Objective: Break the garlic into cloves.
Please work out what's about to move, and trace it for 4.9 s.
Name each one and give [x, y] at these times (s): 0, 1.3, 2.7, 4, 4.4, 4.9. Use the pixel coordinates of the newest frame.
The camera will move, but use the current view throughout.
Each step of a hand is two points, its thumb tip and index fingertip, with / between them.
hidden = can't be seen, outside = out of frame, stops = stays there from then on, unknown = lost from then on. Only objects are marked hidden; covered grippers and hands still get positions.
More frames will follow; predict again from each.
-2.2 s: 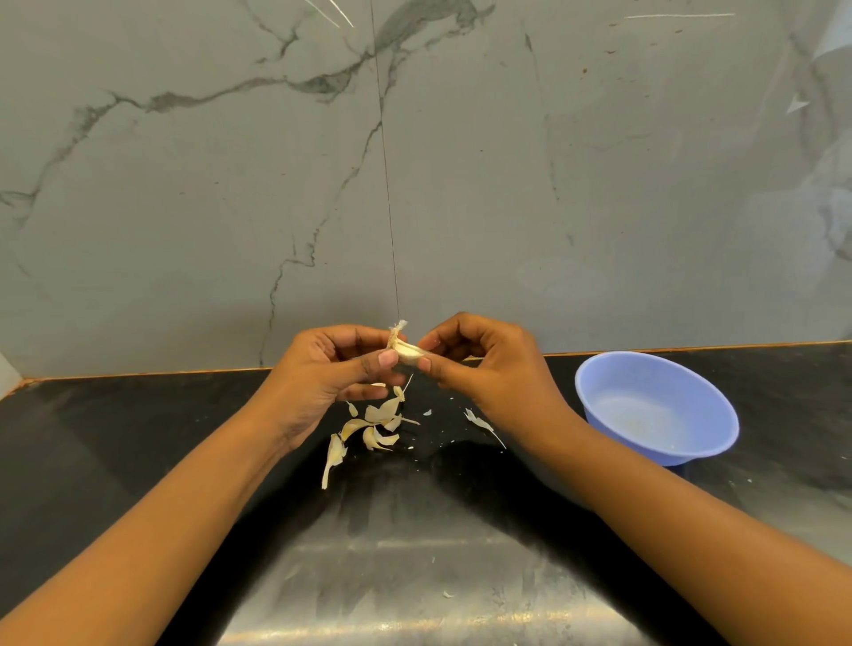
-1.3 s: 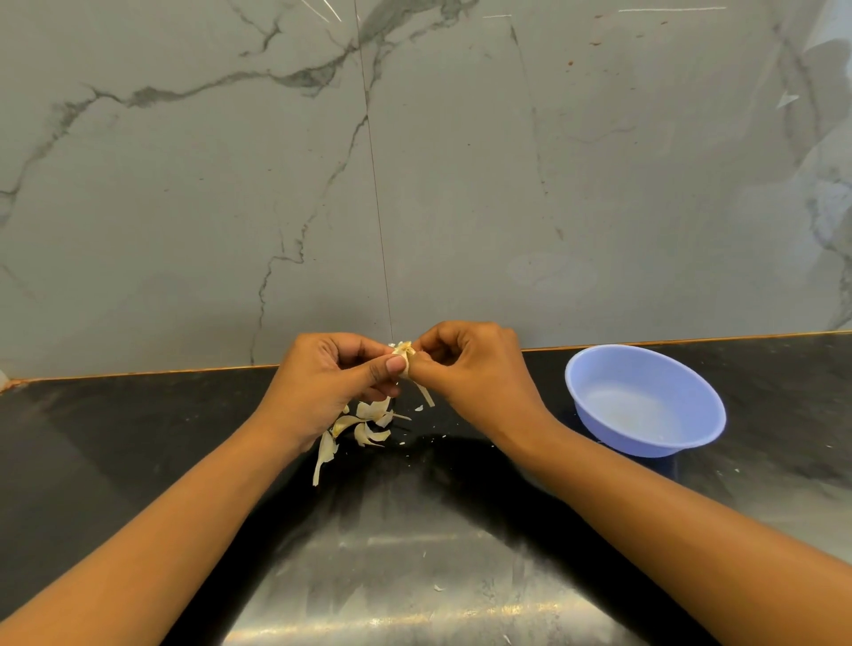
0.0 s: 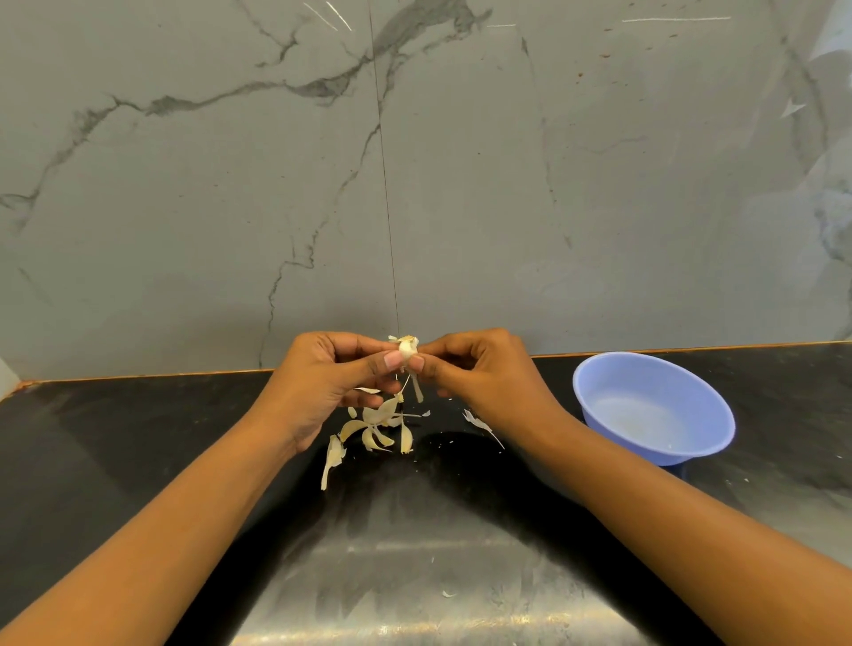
garlic bulb core with stalk: [407, 353] [417, 375] [414, 370] hidden hidden hidden
small garlic clove: hidden hidden hidden [404, 411] [399, 412] [431, 403]
left hand: [400, 357]/[409, 350] [402, 363]/[410, 371] [410, 369]/[417, 364] [345, 408]/[363, 403] [362, 369]/[378, 360] [382, 386]/[397, 380]
right hand: [410, 359]/[405, 349] [433, 364]/[423, 374] [406, 361]/[422, 346] [450, 410]/[441, 400] [421, 406]/[406, 405] [425, 399]/[435, 397]

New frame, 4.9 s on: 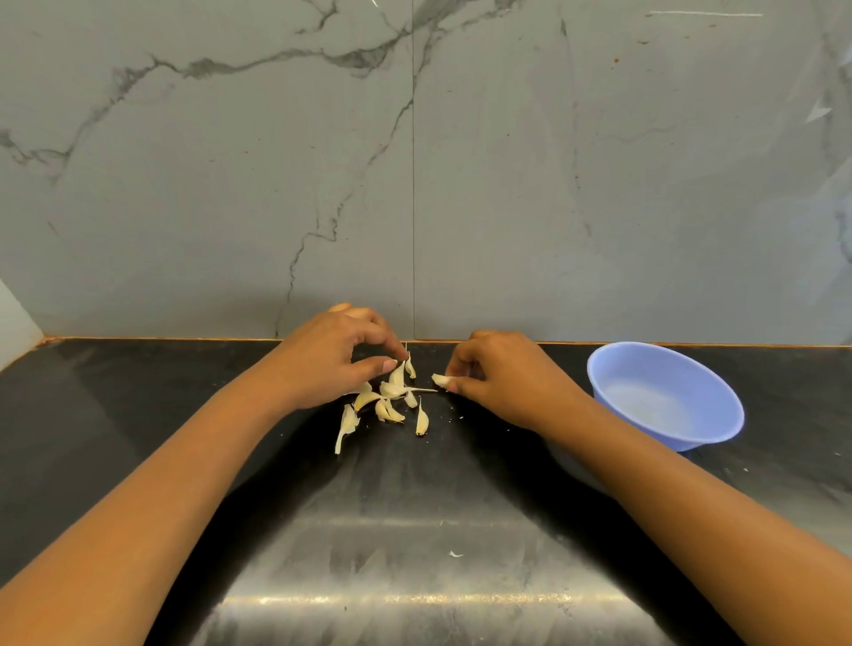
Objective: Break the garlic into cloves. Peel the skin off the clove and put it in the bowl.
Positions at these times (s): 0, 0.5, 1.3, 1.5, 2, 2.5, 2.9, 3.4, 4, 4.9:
small garlic clove: [442, 381] [438, 387] [428, 393] [426, 397] [472, 355] [495, 328] [496, 346] [452, 337] stops
left hand: [397, 361]/[411, 355] [387, 394]/[387, 391] [367, 383]/[372, 375] [382, 366]/[389, 352] [409, 413]/[427, 359] [495, 471]/[474, 362] [452, 370]/[455, 333] [455, 351]/[458, 329] [446, 351]/[449, 325] [445, 356]/[448, 341]
right hand: [437, 376]/[447, 375] [434, 382]/[437, 375] [422, 388]/[422, 380] [419, 398]/[423, 386] [481, 344]/[480, 353] [502, 321]/[495, 327] [501, 347]/[491, 348] [454, 347]/[458, 334] [456, 330]/[449, 338] [457, 338]/[455, 348]

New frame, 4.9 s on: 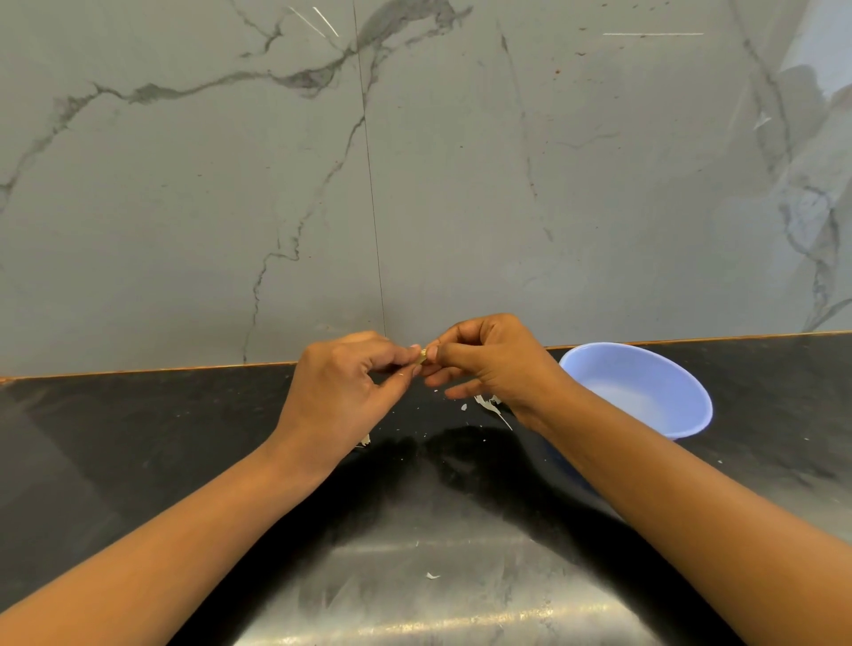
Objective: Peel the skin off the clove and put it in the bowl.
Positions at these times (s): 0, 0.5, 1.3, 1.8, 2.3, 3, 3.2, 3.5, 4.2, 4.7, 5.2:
small garlic clove: [422, 354] [408, 331] [425, 364] [422, 362] [428, 367] [421, 373] [421, 373] [422, 372] [423, 370] [417, 385] [420, 364]
left hand: [415, 369]/[417, 354] [409, 335]/[406, 316] [414, 354]/[424, 360] [411, 351]/[421, 355] [412, 357]/[425, 358] [416, 358]/[423, 371] [417, 359]/[424, 370] [415, 359]/[425, 362] [413, 363]/[423, 353] [413, 372]/[422, 366] [410, 360]/[420, 347]
right hand: [426, 350]/[424, 360] [434, 347]/[430, 358] [466, 362]/[468, 349] [432, 352]/[428, 361] [436, 352]/[431, 367] [430, 364]/[433, 377] [429, 368]/[436, 376] [419, 359]/[438, 372] [433, 360]/[428, 375] [451, 340]/[453, 350] [484, 355]/[469, 361]

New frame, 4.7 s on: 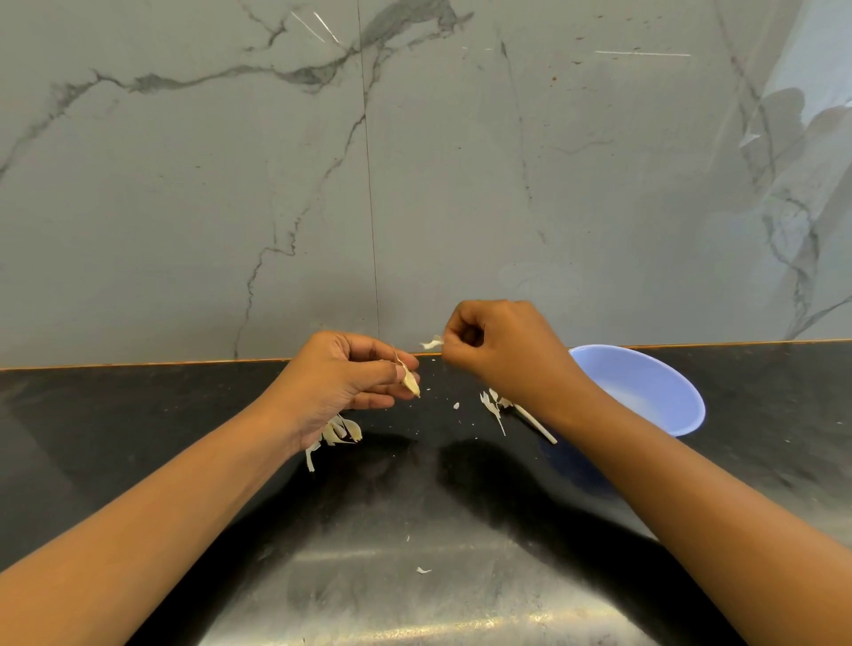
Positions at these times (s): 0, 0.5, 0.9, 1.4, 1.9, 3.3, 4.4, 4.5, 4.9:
small garlic clove: [410, 382] [414, 361] [410, 354] [416, 361] [411, 358] [415, 353] [412, 358] [412, 361] [447, 334]
left hand: [407, 369]/[416, 363] [404, 356]/[414, 343] [399, 348]/[408, 337] [405, 359]/[415, 345] [400, 354]/[410, 341] [402, 348]/[407, 346] [400, 352]/[412, 352] [399, 355]/[405, 358] [392, 337]/[396, 334]
right hand: [445, 338]/[447, 348] [478, 354]/[462, 359] [419, 361]/[418, 361] [427, 361]/[433, 368] [433, 351]/[437, 359] [422, 354]/[419, 357] [421, 360]/[419, 367] [421, 358]/[420, 366] [459, 330]/[456, 329]

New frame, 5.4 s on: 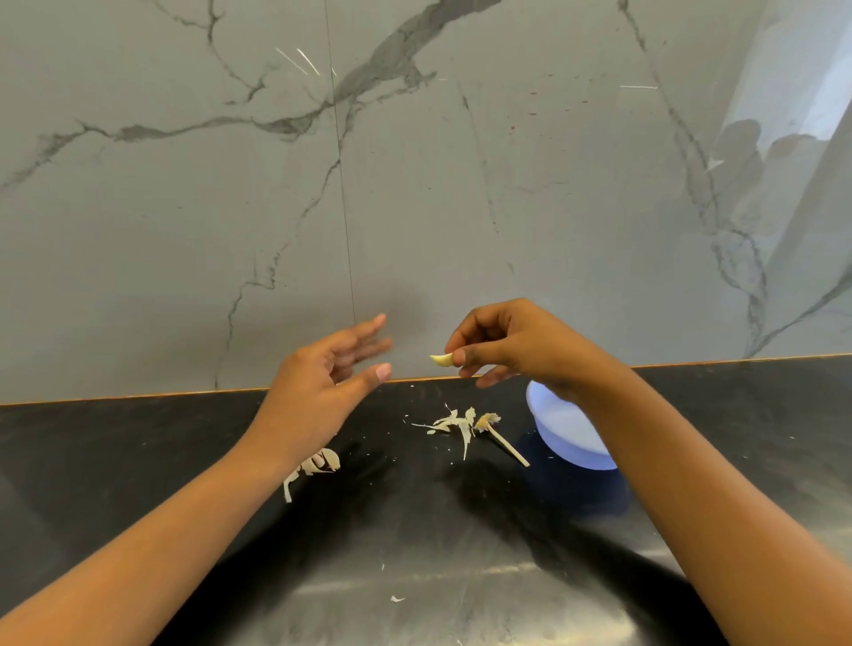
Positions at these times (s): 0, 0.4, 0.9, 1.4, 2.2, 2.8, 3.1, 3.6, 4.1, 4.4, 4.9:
small garlic clove: [443, 360] [397, 369] [396, 371] [564, 322] [571, 435] stops
garlic clove with thin tail: hidden hidden hidden [328, 420] [328, 420] [328, 420] [376, 409] [381, 412] [381, 344] [364, 352] [370, 363]
left hand: [394, 366]/[391, 312] [395, 372]/[399, 363] [402, 381]/[391, 370] [542, 397]/[543, 338] [536, 431]/[549, 414] [280, 396]/[298, 380] [306, 411]/[322, 397] [327, 402]/[346, 382] [372, 349]/[378, 335] [362, 353]/[362, 346] [376, 375]/[378, 352]
right hand: [453, 359]/[448, 354] [412, 367]/[419, 359] [402, 372]/[403, 370] [566, 325]/[572, 318] [610, 358]/[601, 352] [338, 394]/[314, 387] [364, 422]/[347, 418] [388, 410]/[373, 403] [369, 358]/[377, 346] [369, 362]/[365, 361] [383, 355]/[377, 364]

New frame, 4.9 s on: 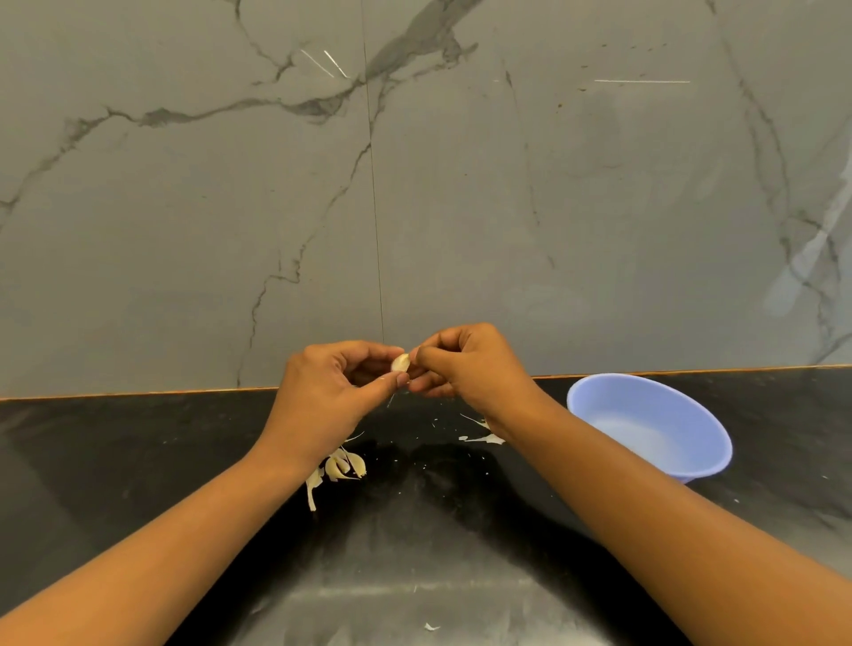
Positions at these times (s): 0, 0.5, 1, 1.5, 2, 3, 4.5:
garlic clove with thin tail: [399, 364] [401, 368] [400, 370] [400, 363] [400, 359] [416, 405] [412, 401]
left hand: [406, 376]/[407, 352] [403, 375]/[413, 353] [403, 376]/[415, 355] [395, 370]/[405, 351] [394, 364]/[396, 332] [390, 408]/[401, 386] [395, 408]/[400, 386]
right hand: [413, 355]/[407, 364] [412, 360]/[411, 367] [400, 368]/[410, 377] [410, 351]/[400, 372] [395, 364]/[395, 356] [412, 387]/[410, 383] [414, 398]/[411, 397]

